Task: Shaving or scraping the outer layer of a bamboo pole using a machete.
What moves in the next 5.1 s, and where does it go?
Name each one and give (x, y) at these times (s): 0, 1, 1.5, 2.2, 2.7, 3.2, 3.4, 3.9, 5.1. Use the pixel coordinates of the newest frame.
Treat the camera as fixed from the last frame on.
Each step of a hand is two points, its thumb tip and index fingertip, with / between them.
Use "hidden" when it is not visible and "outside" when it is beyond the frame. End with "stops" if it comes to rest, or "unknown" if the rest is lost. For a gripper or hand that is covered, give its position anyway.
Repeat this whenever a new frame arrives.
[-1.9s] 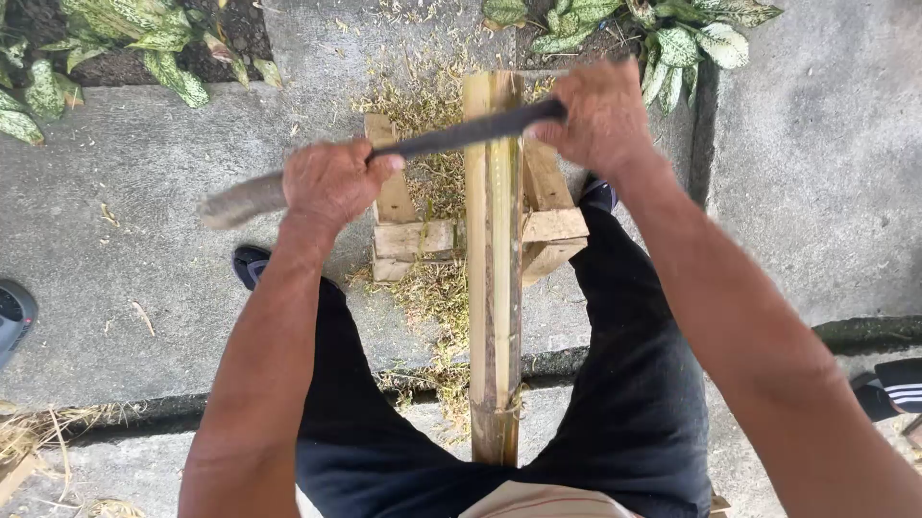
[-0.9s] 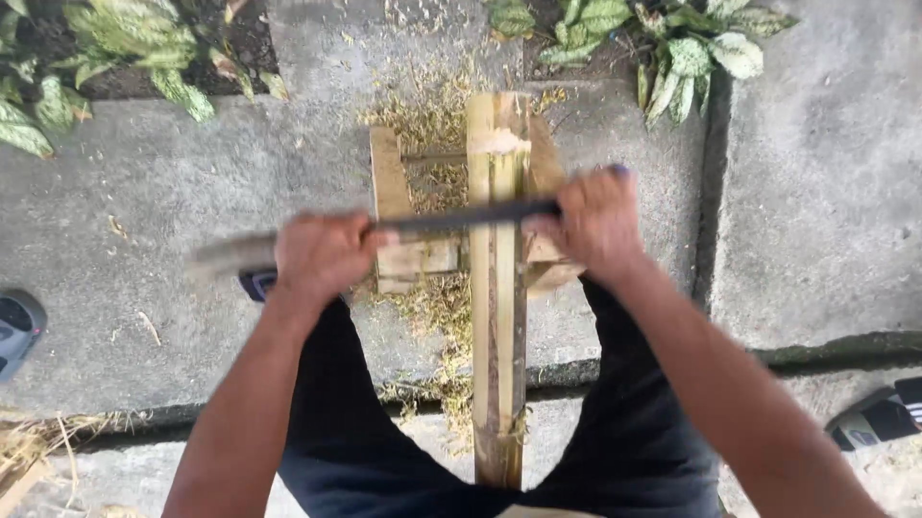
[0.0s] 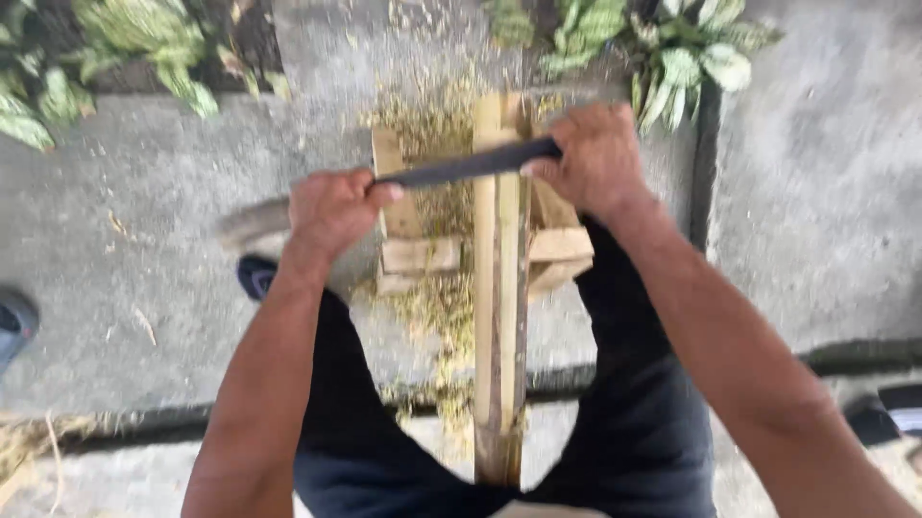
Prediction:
machete with wooden handle: (424, 176) (415, 282) (416, 236) (427, 199) (357, 415) (326, 450) (328, 438) (340, 399) (305, 340)
bamboo pole: (498, 291) (498, 291) (498, 291) (498, 291) (498, 291) (498, 291) (498, 291) (507, 256) (502, 242)
left hand: (401, 197)/(368, 211) (402, 294)/(363, 298) (405, 246)/(370, 255) (407, 214)/(373, 232) (347, 457)/(339, 474) (336, 469)/(341, 497) (339, 457)/(345, 482) (346, 422)/(345, 454) (314, 364)/(300, 394)
right hand: (520, 171)/(553, 138) (521, 281)/(549, 251) (522, 231)/(550, 206) (516, 195)/(546, 158) (500, 252)/(541, 199) (545, 363)/(547, 349) (501, 395)/(528, 390) (463, 362)/(526, 311) (487, 352)/(507, 302)

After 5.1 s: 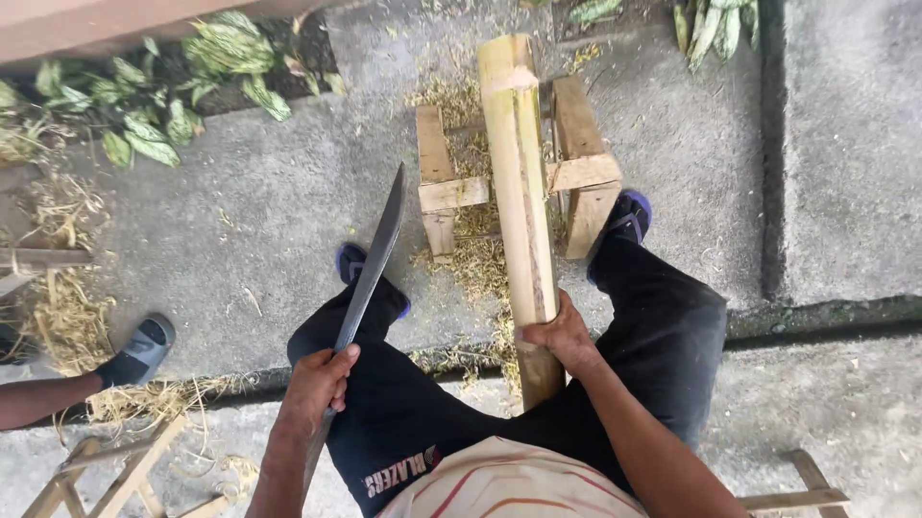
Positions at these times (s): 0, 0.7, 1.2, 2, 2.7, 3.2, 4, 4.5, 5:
machete with wooden handle: (350, 324) (339, 339) (352, 329) (361, 303) (426, 124) (426, 138) (446, 204) (454, 330) (458, 351)
bamboo pole: (524, 227) (499, 258) stops
left hand: (357, 345)/(347, 373) (352, 365)/(345, 392) (363, 357)/(358, 379) (363, 327)/(362, 352) (411, 136)/(387, 155) (412, 145)/(392, 157) (429, 218)/(403, 226) (438, 343)/(411, 346) (437, 364)/(414, 367)
right hand: (520, 335)/(542, 290) (625, 280)/(632, 264) (623, 266)/(629, 247) (614, 288)/(620, 270) (536, 92)/(540, 28) (527, 119)/(552, 83) (533, 188)/(566, 155) (538, 318)/(562, 289) (536, 338)/(557, 309)

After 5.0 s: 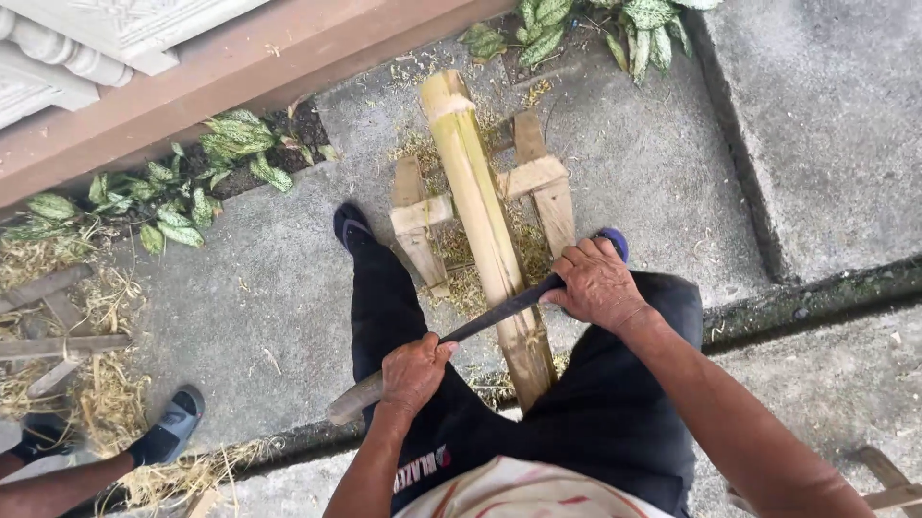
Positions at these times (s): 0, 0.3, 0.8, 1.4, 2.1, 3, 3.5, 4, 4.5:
machete with wooden handle: (471, 328) (441, 214) (430, 173) (438, 198) (448, 228) (438, 201) (469, 312) (480, 339) (454, 286)
left hand: (454, 345)/(434, 353) (421, 225)/(405, 236) (416, 181)/(396, 202) (420, 209)/(402, 221) (433, 240)/(412, 252) (425, 210)/(404, 228) (459, 324)/(433, 337) (450, 368)/(427, 374) (425, 303)/(399, 322)
right hand: (543, 302)/(560, 271) (516, 189)/(539, 164) (510, 141)/(543, 117) (517, 175)/(548, 151) (529, 205)/(553, 175) (514, 173)/(541, 143) (547, 287)/(565, 255) (559, 313)/(571, 278) (536, 252)/(551, 216)

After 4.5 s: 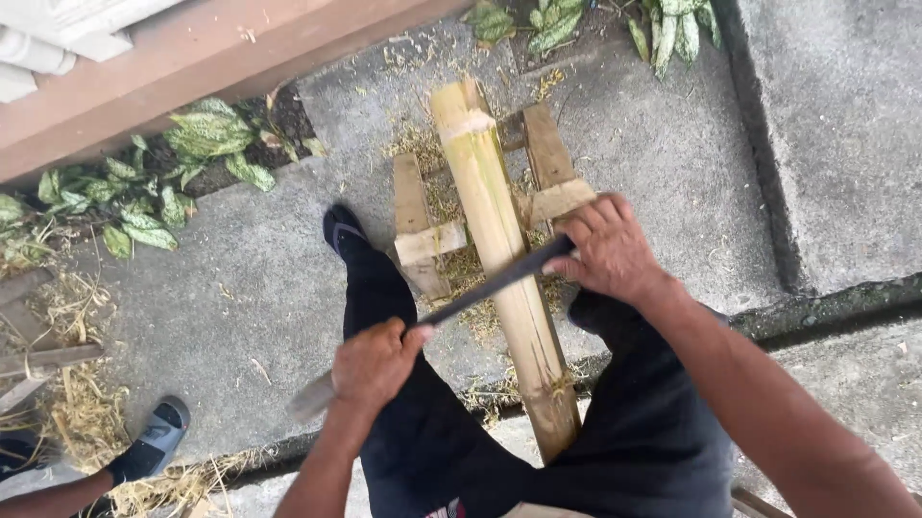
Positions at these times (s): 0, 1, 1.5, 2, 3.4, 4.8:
machete with wooden handle: (458, 305) (415, 172) (447, 255) (476, 344) (431, 220) (456, 355)
left hand: (428, 325)/(398, 342) (381, 196)/(358, 229) (422, 277)/(394, 299) (450, 364)/(424, 377) (407, 242)/(386, 261) (434, 369)/(405, 379)
right hand: (547, 268)/(563, 227) (499, 131)/(532, 80) (529, 213)/(557, 174) (556, 306)/(575, 267) (518, 183)/(541, 137) (549, 334)/(568, 288)

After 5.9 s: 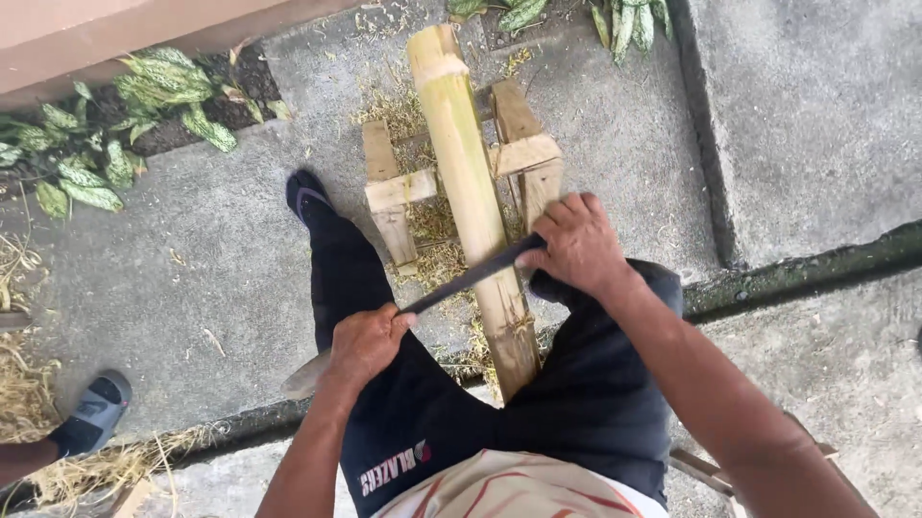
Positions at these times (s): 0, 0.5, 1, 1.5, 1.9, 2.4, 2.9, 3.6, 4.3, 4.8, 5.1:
machete with wooden handle: (441, 294) (437, 291) (443, 326) (452, 322) (448, 330) (435, 282) (442, 293) (436, 317) (418, 245) (439, 286) (442, 307)
left hand: (413, 317)/(390, 330) (418, 316)/(397, 330) (426, 337)/(404, 350) (430, 350)/(409, 354) (424, 344)/(400, 353) (408, 302)/(385, 310) (416, 314)/(394, 324) (404, 336)/(379, 345) (392, 266)/(368, 278) (416, 306)/(391, 317) (418, 325)/(392, 339)
right hand: (517, 263)/(540, 230) (521, 268)/(542, 233) (530, 292)/(548, 257) (534, 304)/(554, 272) (530, 309)/(551, 276) (519, 273)/(543, 241) (515, 281)/(540, 247) (506, 312)/(528, 289) (507, 209)/(525, 183) (526, 256)/(537, 232) (528, 279)/(545, 251)

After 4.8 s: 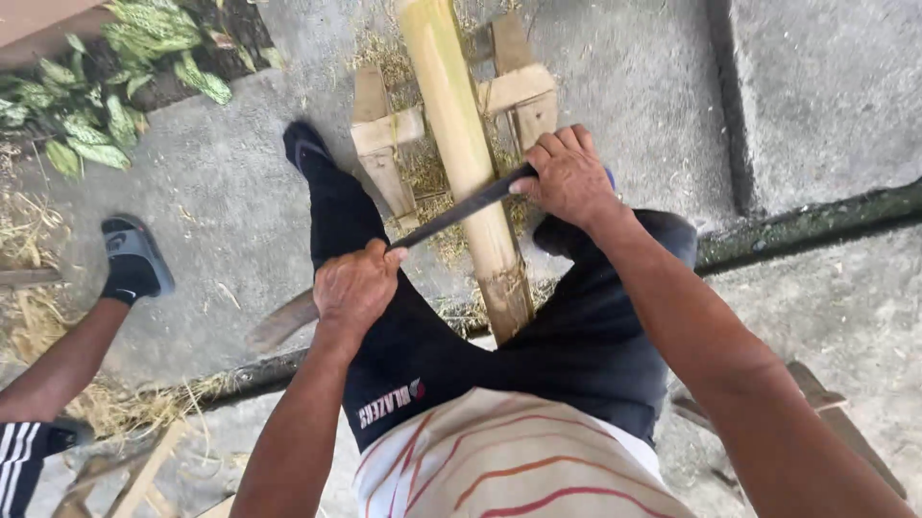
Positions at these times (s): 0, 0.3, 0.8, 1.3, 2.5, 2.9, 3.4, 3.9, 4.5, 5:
machete with wooden handle: (426, 230) (431, 252) (442, 246) (449, 257) (453, 259) (454, 274) (461, 252) (467, 255) (465, 272) (440, 227)
left hand: (403, 250)/(379, 263) (406, 270)/(381, 285) (419, 272)/(399, 286) (432, 267)/(412, 277) (434, 275)/(414, 280) (439, 284)/(427, 295) (440, 268)/(423, 277) (440, 273)/(435, 276) (444, 282)/(427, 293) (421, 240)/(396, 262)
right hand: (515, 196)/(527, 170) (519, 220)/(536, 190) (528, 212)/(544, 187) (545, 246)/(561, 224) (538, 226)/(560, 199) (553, 223)/(575, 196) (550, 247)/(571, 214) (526, 231)/(554, 212) (548, 267)/(568, 244) (534, 197)/(553, 173)

